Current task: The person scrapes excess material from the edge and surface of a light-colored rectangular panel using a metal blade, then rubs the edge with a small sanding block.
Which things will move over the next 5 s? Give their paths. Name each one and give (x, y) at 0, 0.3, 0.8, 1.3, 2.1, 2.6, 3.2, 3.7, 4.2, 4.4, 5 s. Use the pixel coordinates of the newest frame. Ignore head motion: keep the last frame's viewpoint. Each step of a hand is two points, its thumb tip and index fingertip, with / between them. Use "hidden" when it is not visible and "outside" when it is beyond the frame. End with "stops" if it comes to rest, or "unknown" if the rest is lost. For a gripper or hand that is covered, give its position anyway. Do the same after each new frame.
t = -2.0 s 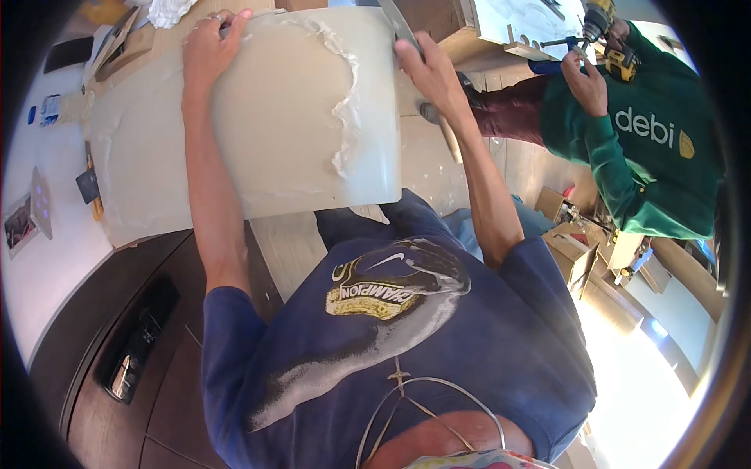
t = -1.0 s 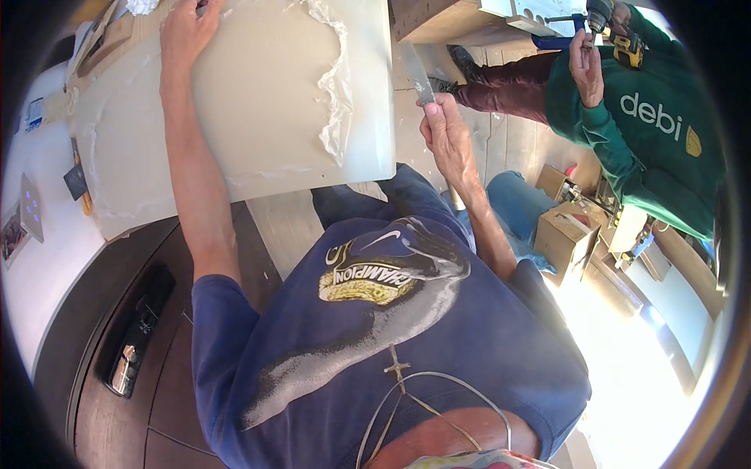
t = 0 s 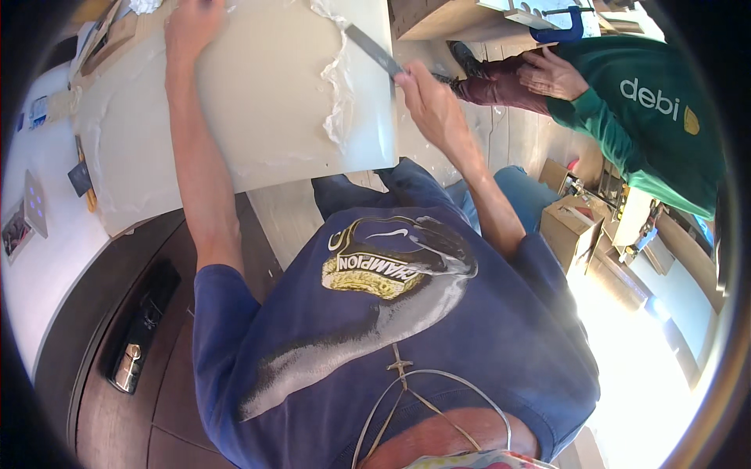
flat metal file with wooden handle: (407, 80) (416, 49) (430, 96) (417, 96) (421, 100) (407, 69) (422, 99) (409, 72) (411, 81) (425, 100) (412, 70)
right hand: (399, 73)/(405, 71) (407, 45)/(408, 45) (421, 89)/(421, 96) (412, 94)/(412, 95) (416, 97)/(419, 98) (404, 69)/(406, 70) (416, 94)/(417, 95) (406, 71)/(408, 72) (409, 81)/(415, 83) (422, 98)/(425, 101) (409, 69)/(411, 71)

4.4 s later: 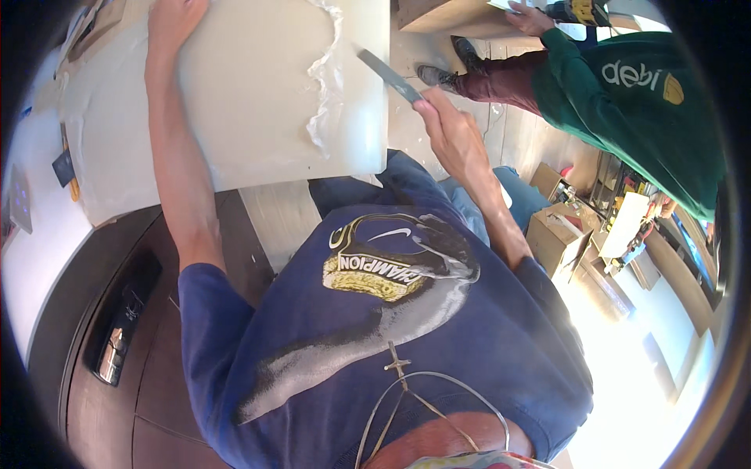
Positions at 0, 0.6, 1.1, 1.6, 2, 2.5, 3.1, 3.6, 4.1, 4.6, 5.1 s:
flat metal file with wooden handle: (422, 106) (412, 73) (422, 103) (414, 75) (425, 133) (415, 83) (413, 130) (415, 159) (424, 189) (420, 190) (410, 155)
right hand: (420, 103)/(423, 107) (409, 71)/(411, 73) (417, 100)/(419, 100) (410, 74)/(414, 73) (421, 132)/(423, 133) (412, 86)/(414, 84) (410, 133)/(413, 130) (411, 158)/(413, 152) (420, 185)/(420, 183) (414, 187)/(417, 183) (408, 160)/(409, 157)

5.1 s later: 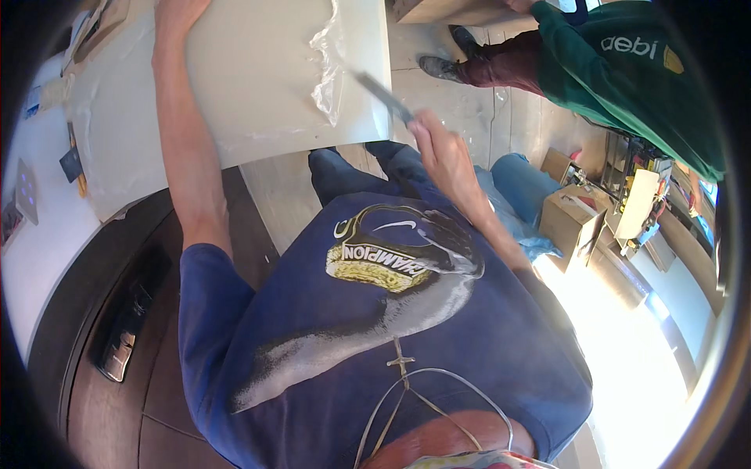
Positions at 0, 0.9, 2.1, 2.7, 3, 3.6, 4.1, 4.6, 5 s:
flat metal file with wooden handle: (415, 123) (428, 159) (419, 103) (411, 101) (408, 44) (418, 9) (415, 12) (413, 19) (410, 8)
right hand: (414, 127)/(415, 126) (428, 155)/(428, 154) (413, 114)/(416, 112) (390, 97)/(401, 98) (381, 36)/(395, 41) outside/(406, 7) (411, 6)/(415, 14) (404, 14)/(407, 21) (405, 5)/(409, 10)

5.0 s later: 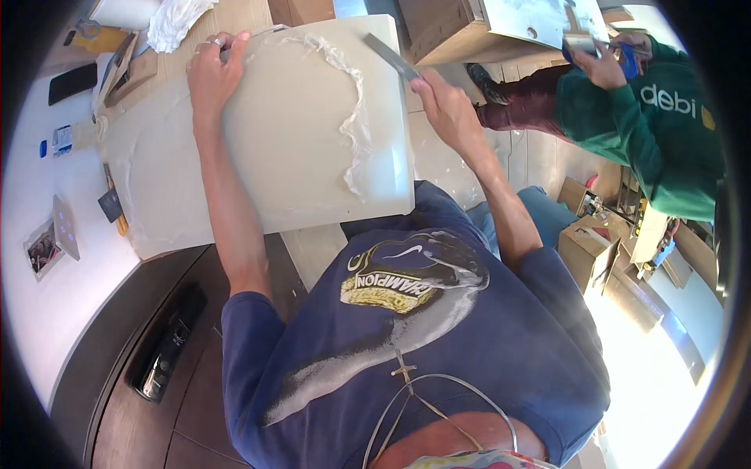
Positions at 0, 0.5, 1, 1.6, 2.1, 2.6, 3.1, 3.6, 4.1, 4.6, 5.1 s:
flat metal file with wooden handle: (421, 84) (414, 84) (417, 64) (451, 93) (453, 111) (470, 135) (498, 144) (493, 132) (456, 136) (269, 178) (221, 167)
left hand: (247, 35)/(232, 48) (243, 37)/(231, 51) (246, 36)/(232, 46) (245, 36)/(231, 50) (230, 40)/(224, 49) (470, 50)/(465, 64) (503, 76)/(500, 78) (485, 93)/(474, 97) (461, 164)/(461, 153) (281, 202)/(294, 191) (231, 185)/(243, 175)
right hand: (416, 83)/(420, 85) (410, 81)/(414, 78) (389, 60)/(404, 61) (465, 44)/(437, 54) (460, 71)/(456, 101) (483, 100)/(475, 137) (510, 104)/(502, 138) (502, 107)/(481, 125) (484, 101)/(441, 90) (438, 6)/outside (391, 109)/(409, 75)

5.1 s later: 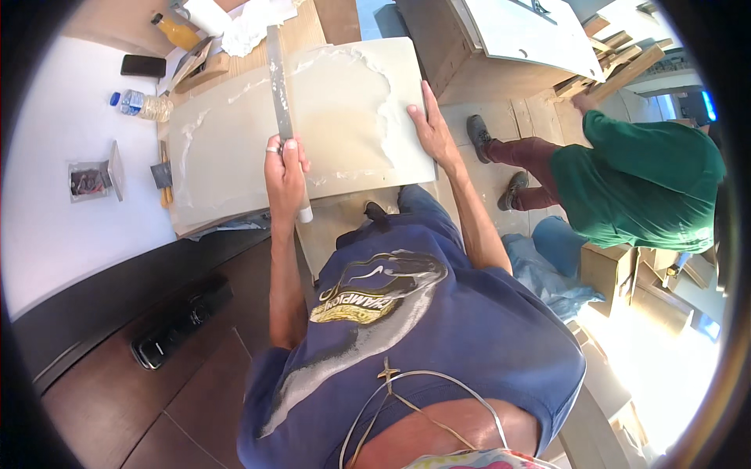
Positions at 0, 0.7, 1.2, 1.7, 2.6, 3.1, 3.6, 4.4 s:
flat metal file with wooden handle: (285, 127) (259, 42) stops
small dark gray sanding block: (162, 175) (162, 175) (162, 175) (162, 175) (157, 165) (314, 103) (419, 129) (438, 117)
left hand: (291, 140)/(301, 138) (263, 48)/(256, 43) (424, 8)/outside (217, 105)/(208, 92) (150, 172)/(140, 170) (324, 119)/(300, 102) (404, 120)/(396, 110) (372, 36)/(368, 37)
right hand: (418, 104)/(430, 84) (437, 32)/(431, 44) outside (356, 34)/(346, 30) (260, 146)/(255, 120) (305, 103)/(318, 71) (420, 105)/(425, 99) (424, 101)/(431, 96)

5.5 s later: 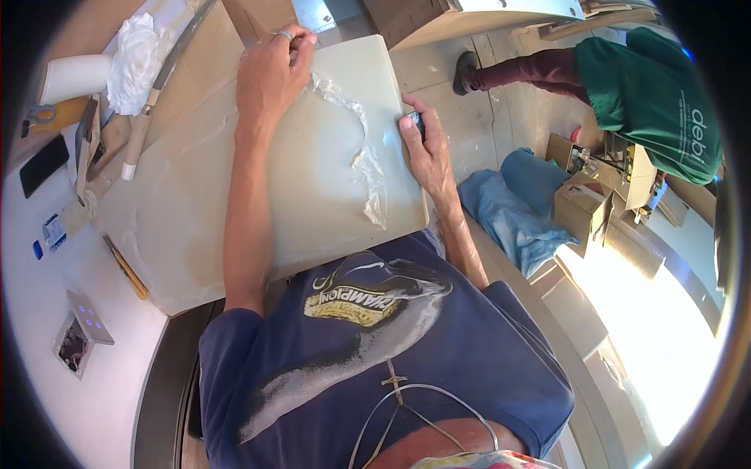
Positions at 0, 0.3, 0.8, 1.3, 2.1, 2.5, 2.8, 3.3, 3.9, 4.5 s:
small dark gray sanding block: (413, 127) (400, 111) (398, 116) (384, 84) (389, 103) (388, 98) (389, 99) (380, 69) (373, 51) (372, 52)
left hand: (312, 39)/(306, 38) (313, 38)/(307, 38) (306, 42)/(301, 44) (302, 46)/(298, 50) stops
right hand: (403, 119)/(403, 102) (402, 101)/(396, 86) (397, 98)/(388, 84) (390, 75)/(381, 66) (392, 79)/(380, 73) (391, 85)/(384, 74) (391, 84)/(386, 72) (383, 58)/(380, 48) (376, 40)/(373, 32) (375, 43)/(375, 34)

